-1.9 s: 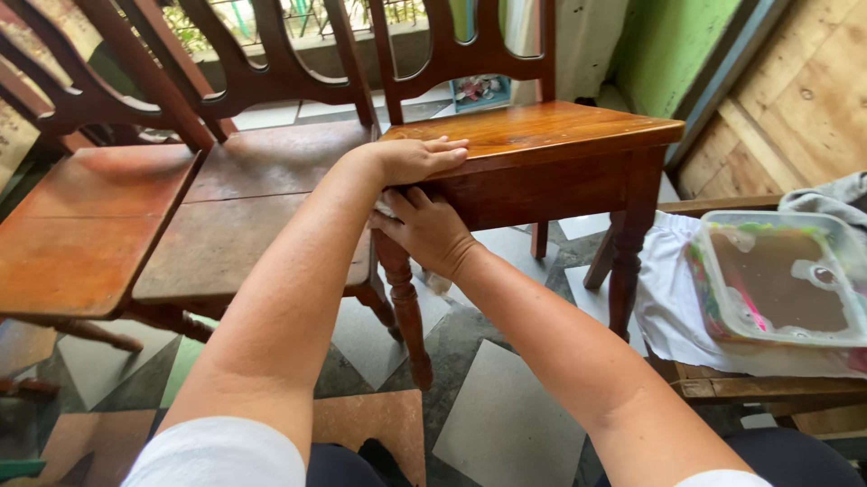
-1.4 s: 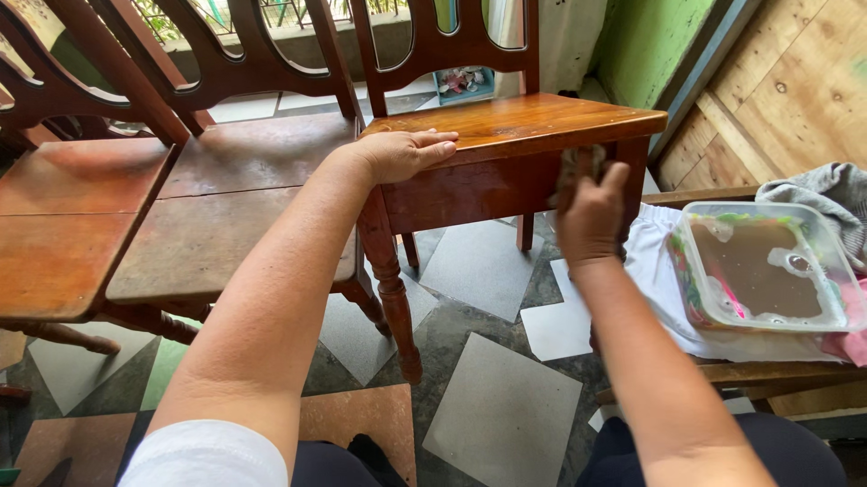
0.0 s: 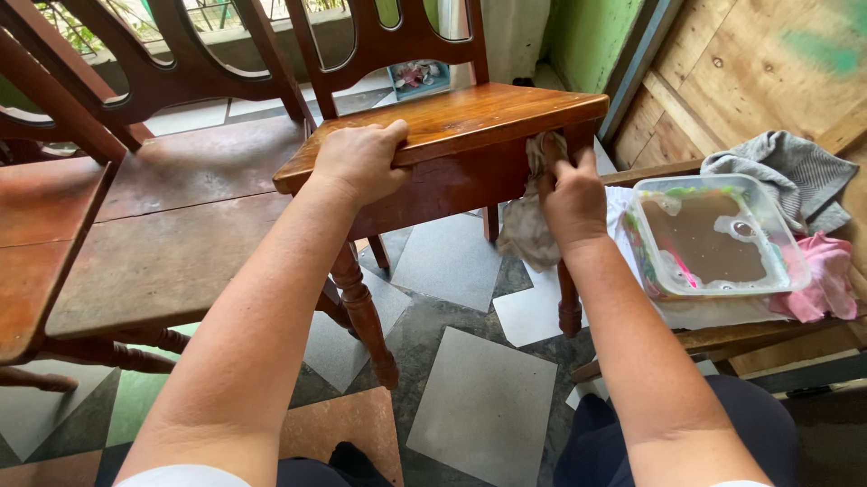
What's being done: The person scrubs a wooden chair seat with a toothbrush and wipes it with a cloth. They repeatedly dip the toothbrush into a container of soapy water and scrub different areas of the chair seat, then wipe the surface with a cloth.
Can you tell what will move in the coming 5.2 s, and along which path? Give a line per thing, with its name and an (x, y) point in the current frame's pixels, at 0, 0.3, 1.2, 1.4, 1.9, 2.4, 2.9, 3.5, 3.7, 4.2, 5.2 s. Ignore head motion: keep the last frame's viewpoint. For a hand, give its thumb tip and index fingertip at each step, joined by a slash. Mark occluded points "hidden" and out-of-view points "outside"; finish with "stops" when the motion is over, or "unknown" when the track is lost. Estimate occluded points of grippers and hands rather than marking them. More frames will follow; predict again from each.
dirty white wiping cloth: (532, 210) (536, 273) (369, 248) (458, 229) (527, 209) (543, 235) (570, 158) (584, 225) (594, 184) (764, 178) (731, 245)
pink and white toothbrush: (681, 269) (681, 269) (681, 269) (681, 269) (681, 269) (681, 269) (681, 269) (681, 269) (681, 269) (681, 269) (693, 232)
left hand: (405, 172)/(398, 144) (408, 172)/(399, 146) (432, 148)/(417, 128) (427, 172)/(419, 130) (413, 171)/(426, 127) (407, 169)/(426, 125) (408, 163)/(423, 121) stops
right hand: (545, 177)/(548, 150) (544, 241)/(542, 216) (374, 252)/(381, 236) (467, 221)/(472, 214) (542, 173)/(548, 150) (543, 197)/(553, 163) (574, 135)/(594, 112) (569, 195)/(586, 186) (568, 153)/(592, 128) (754, 148)/(772, 127) (653, 243)/(664, 235)

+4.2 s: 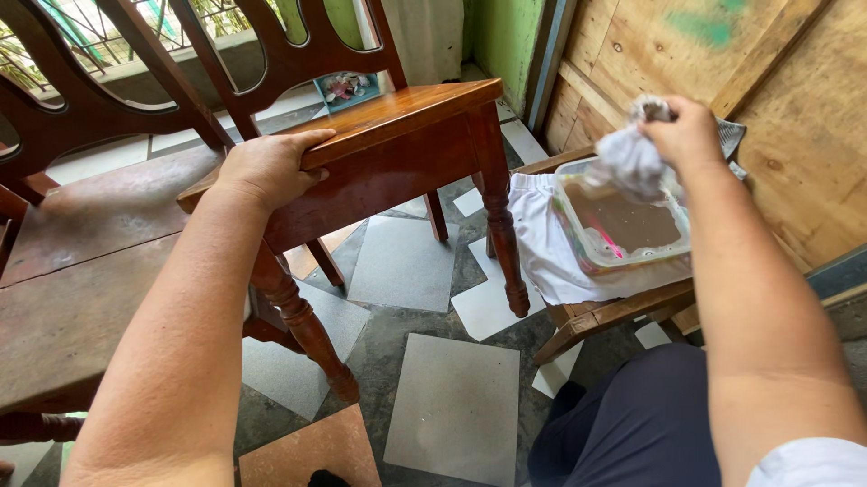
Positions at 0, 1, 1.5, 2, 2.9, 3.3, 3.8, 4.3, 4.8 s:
dirty white wiping cloth: (633, 153) (635, 216) (621, 222) stops
pink and white toothbrush: (607, 242) (607, 207) (608, 189) (610, 173) (478, 205) (475, 203) (473, 204) (469, 227) (339, 237)
left hand: (325, 177)/(331, 130) (324, 175)/(329, 132) (327, 173)/(331, 129) (327, 173)/(333, 130) (327, 170)/(334, 127) (323, 172)/(328, 129) (324, 174)/(330, 131) (343, 164)/(330, 131) (323, 148)/(326, 138)
right hand: (640, 126)/(651, 106) (578, 223)/(587, 214) (618, 196)/(614, 189) (611, 172)/(606, 171) (482, 217)/(475, 232) (479, 210)/(472, 228) (477, 210)/(468, 229) (478, 241)/(469, 254) (355, 256)/(348, 272)

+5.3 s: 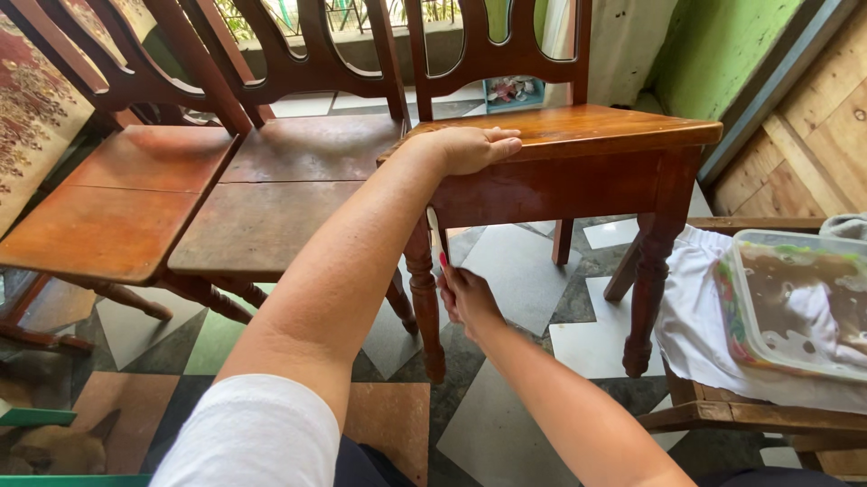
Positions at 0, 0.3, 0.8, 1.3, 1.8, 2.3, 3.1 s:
pink and white toothbrush: (442, 253) (440, 225) (440, 251) (446, 263) (439, 228) (450, 204) (446, 207)
right hand: (447, 261)/(441, 283) (444, 237)/(439, 259) (446, 263)/(441, 288) (454, 276)/(447, 294) (455, 223)/(465, 230) (468, 208)/(477, 211) (459, 210)/(470, 214)

